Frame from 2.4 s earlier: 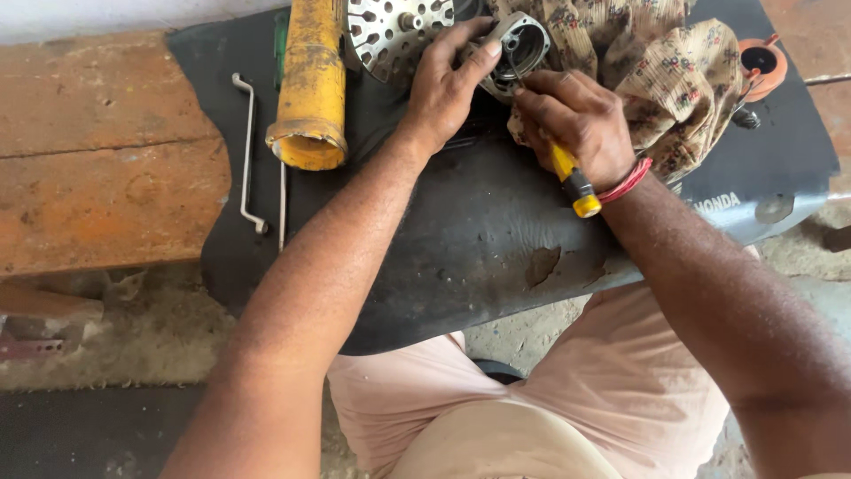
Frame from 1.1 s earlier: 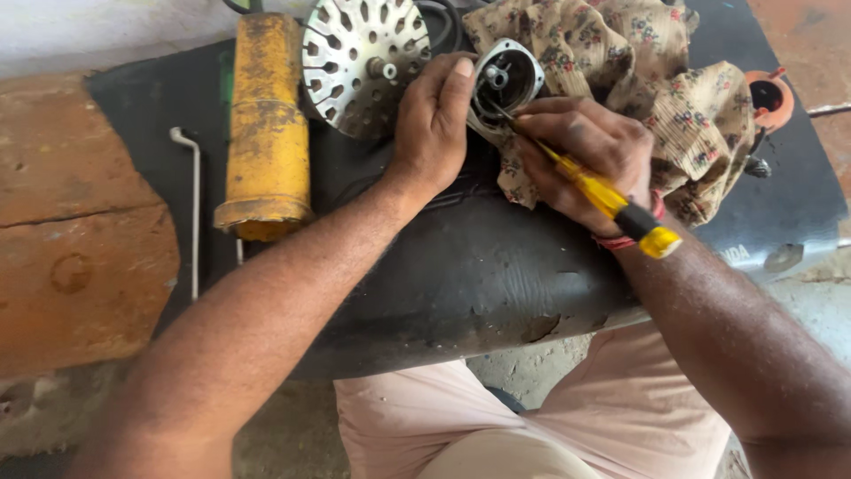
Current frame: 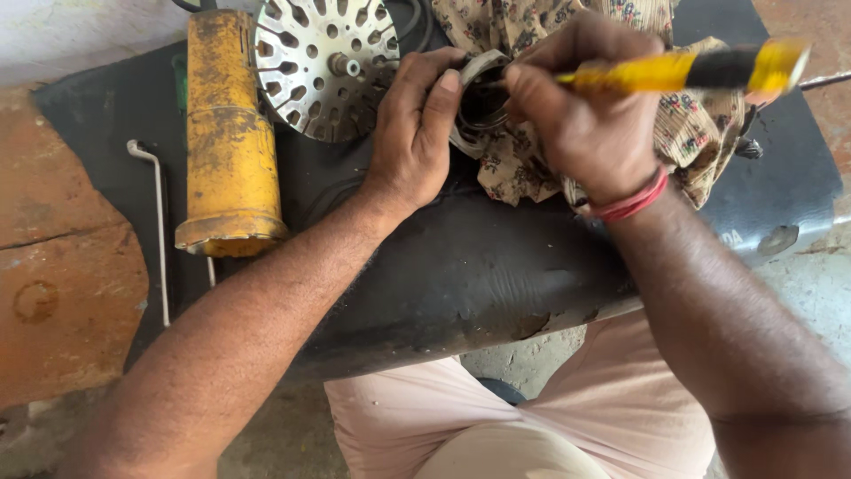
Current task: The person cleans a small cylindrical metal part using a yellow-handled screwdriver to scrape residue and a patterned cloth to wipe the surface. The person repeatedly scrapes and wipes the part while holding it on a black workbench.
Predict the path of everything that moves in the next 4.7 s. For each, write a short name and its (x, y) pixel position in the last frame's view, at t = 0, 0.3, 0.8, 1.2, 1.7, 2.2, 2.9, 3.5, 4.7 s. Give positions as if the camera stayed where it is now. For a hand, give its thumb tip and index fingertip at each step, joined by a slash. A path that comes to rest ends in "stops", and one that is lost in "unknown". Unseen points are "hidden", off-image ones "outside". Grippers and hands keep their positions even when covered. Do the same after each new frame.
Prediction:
yellow-handled screwdriver: (638, 75) (592, 162) (667, 58) (680, 254) (736, 371) (563, 174) (591, 165) (635, 165) (580, 199)
beige floral patterned cloth: (605, 87) (605, 87) (605, 87) (605, 87) (610, 123) (618, 120) stops
left hand: (448, 78)/(460, 55) (446, 76)/(462, 54) (450, 81)/(465, 58) (437, 71)/(457, 56) (432, 72)/(455, 60) (428, 79)/(455, 63) (435, 82)/(459, 65) stops
right hand: (513, 73)/(530, 84) (499, 101)/(522, 103) (537, 59)/(554, 71) (624, 167)/(636, 163) (616, 302)/(626, 306) (488, 131)/(498, 122) (499, 139)/(507, 134) (521, 133)/(531, 129) (509, 162)/(516, 153)

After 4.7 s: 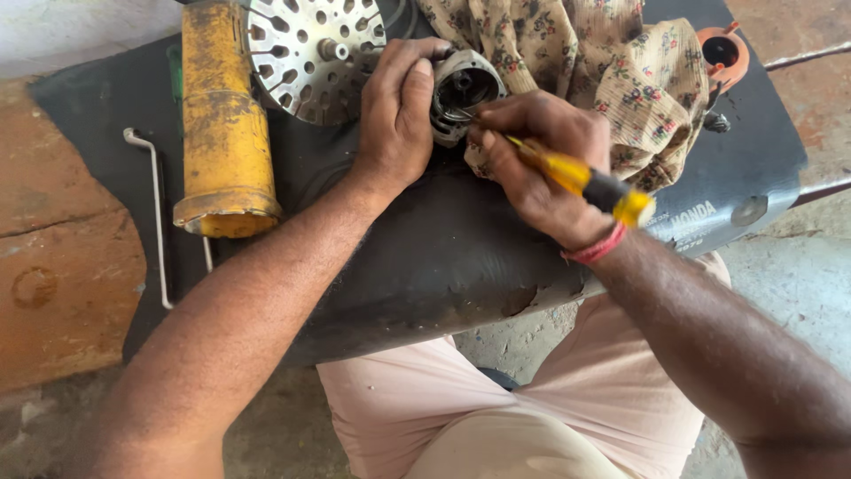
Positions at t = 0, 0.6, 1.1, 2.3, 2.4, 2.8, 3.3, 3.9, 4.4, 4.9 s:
small cylindrical metal gear housing: (465, 93) (471, 93) (463, 90) (463, 75) (463, 77) (472, 80) (468, 79) (464, 76) (468, 73) (483, 55)
yellow-handled screwdriver: (556, 166) (561, 193) (545, 172) (548, 153) (544, 154) (561, 143) (570, 109) (631, 225) (726, 341) (696, 54)
beige floral patterned cloth: (592, 80) (592, 80) (592, 80) (592, 80) (592, 80) (592, 80) (592, 80) (592, 80) (577, 107) (555, 103)
left hand: (423, 64)/(444, 52) (425, 68)/(445, 52) (424, 64)/(444, 53) (419, 56)/(434, 44) (420, 60)/(435, 46) (423, 59)/(436, 43) (429, 61)/(441, 44) (423, 57)/(435, 45) (423, 64)/(432, 29) (453, 17)/(451, 25)
right hand: (488, 133)/(495, 125) (488, 143)/(494, 136) (485, 131)/(493, 122) (487, 125)/(493, 119) (490, 130)/(497, 122) (489, 123)/(495, 114) (499, 93)/(508, 91) (588, 144)/(593, 130) (637, 278)/(644, 278) (610, 52)/(610, 38)

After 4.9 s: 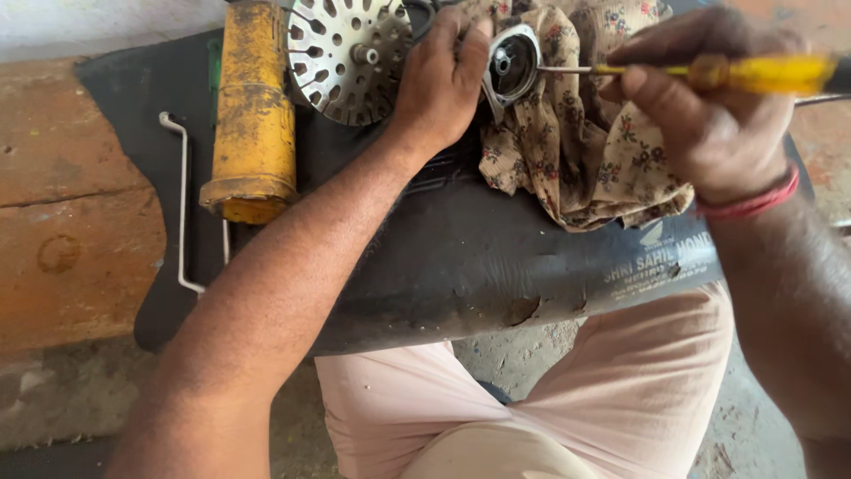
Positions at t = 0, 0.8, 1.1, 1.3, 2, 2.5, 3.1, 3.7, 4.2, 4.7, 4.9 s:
small cylindrical metal gear housing: (511, 67) (486, 73) (494, 81) (490, 82) (492, 79) (485, 77) (501, 87) (501, 92) (503, 90) (499, 84) (494, 83)
yellow-handled screwdriver: (718, 73) (611, 35) outside (615, 2) (622, 26) (619, 19) (624, 7) (620, 10) outside (617, 134) (648, 188)
left hand: (485, 29)/(481, 37) (495, 125)/(479, 10) (488, 123)/(503, 24) (488, 124)/(505, 29) (491, 115)/(496, 5) (484, 117)/(500, 19) (463, 107)/(517, 30) (461, 107)/(509, 27) (464, 102)/(517, 24) (460, 108)/(497, 11) (465, 113)/(495, 19)
right hand: (637, 67)/(637, 54) (556, 58)/(550, 45) (541, 43)/(545, 31) (538, 48)/(547, 42) (548, 69)/(557, 56) (548, 55)/(551, 47) (546, 54)/(559, 49) (543, 50)/(557, 46) (558, 42)/(563, 43) (582, 93)/(588, 91) (602, 150)/(597, 139)

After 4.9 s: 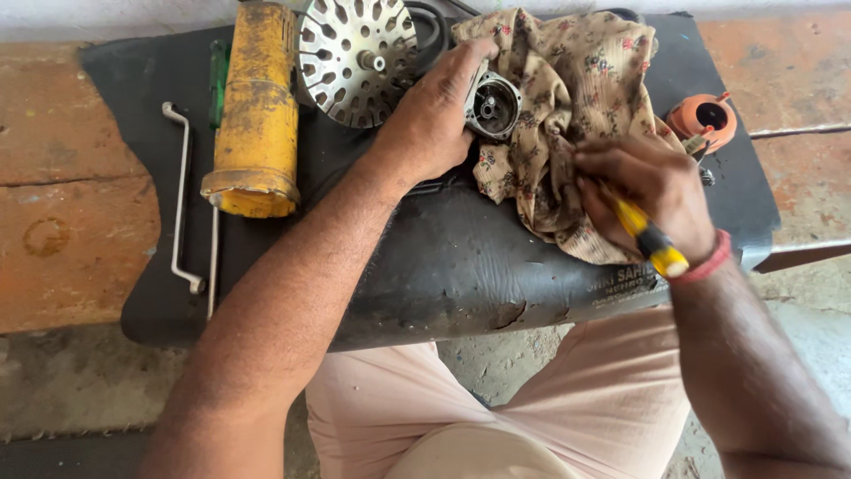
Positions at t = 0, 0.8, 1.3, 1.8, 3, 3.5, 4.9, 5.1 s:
small cylindrical metal gear housing: (491, 104) (486, 97) (483, 87) (478, 81) (488, 89) stops
yellow-handled screwdriver: (625, 210) (588, 122) (489, 175) (556, 123) (622, 81) (634, 92) (609, 82) (630, 80)
left hand: (461, 129)/(496, 46) (477, 130)/(466, 34) (466, 114)/(454, 31) (483, 115)/(445, 28) (498, 122)/(457, 49) stops
right hand: (585, 173)/(582, 162) (532, 106)/(536, 95) (484, 123)/(488, 122) (491, 97)/(497, 89) (547, 82)/(556, 76) (559, 90)/(563, 78) (534, 77)/(542, 71) (563, 66)/(572, 66)

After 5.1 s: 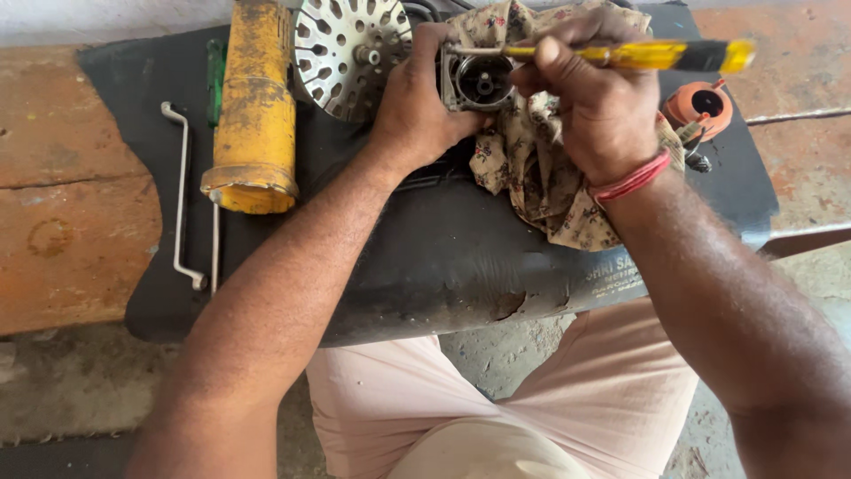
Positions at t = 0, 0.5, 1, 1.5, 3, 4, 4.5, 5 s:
small cylindrical metal gear housing: (476, 79) (487, 82) (478, 76) (475, 67) (493, 78) (471, 50) (512, 33) (509, 20)
yellow-handled screwdriver: (614, 56) (587, 126) (718, 76) (674, 342) (746, 95) stops
beige floral patterned cloth: (558, 130) (558, 130) (558, 130) (581, 134) (558, 141) (561, 130) (545, 124) (532, 140)
left hand: (486, 111)/(447, 39) (499, 120)/(463, 22) (495, 114)/(456, 31) (485, 103)/(443, 35) (495, 122)/(492, 8) (509, 93)/outside (495, 6)/outside (489, 5)/(510, 3)
right hand: (549, 49)/(558, 49) (519, 113)/(529, 105) (670, 59)/(662, 69) (607, 271)/(610, 262) (517, 91)/(527, 88) (519, 143)/(524, 102) (509, 94)/(496, 52) (508, 81)/(489, 42)

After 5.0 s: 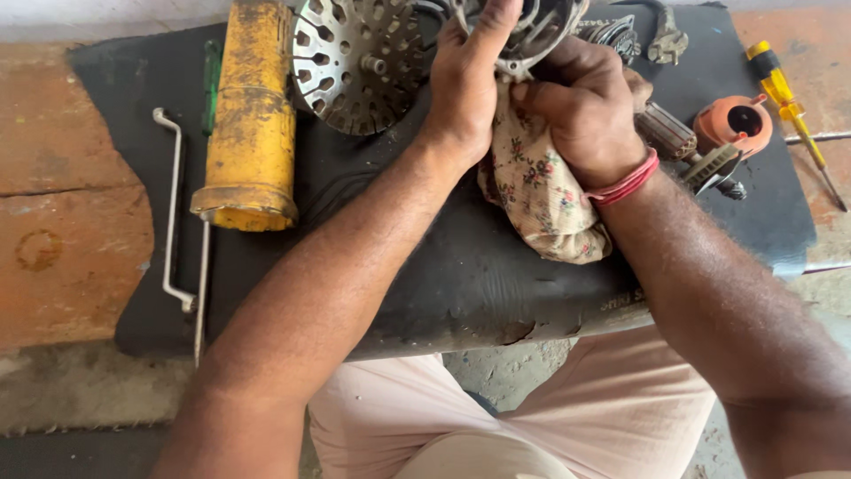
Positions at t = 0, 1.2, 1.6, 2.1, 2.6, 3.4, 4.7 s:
small cylindrical metal gear housing: (525, 24) (518, 25) (504, 30) (508, 30) (489, 29) (463, 4) (513, 24)
beige floral patterned cloth: (545, 160) (549, 162) (543, 163) (547, 165) (571, 131) (533, 150) (542, 171)
left hand: (501, 9)/(527, 3) (509, 15)/(520, 7) (527, 24)/(535, 10) (518, 22)/(530, 14) outside outside (531, 10)/(526, 20)
right hand: (522, 92)/(501, 51) (539, 92)/(507, 75) (528, 88)/(508, 70) (529, 93)/(505, 77) (659, 23)/outside (494, 95)/(491, 35) (498, 95)/(492, 82)

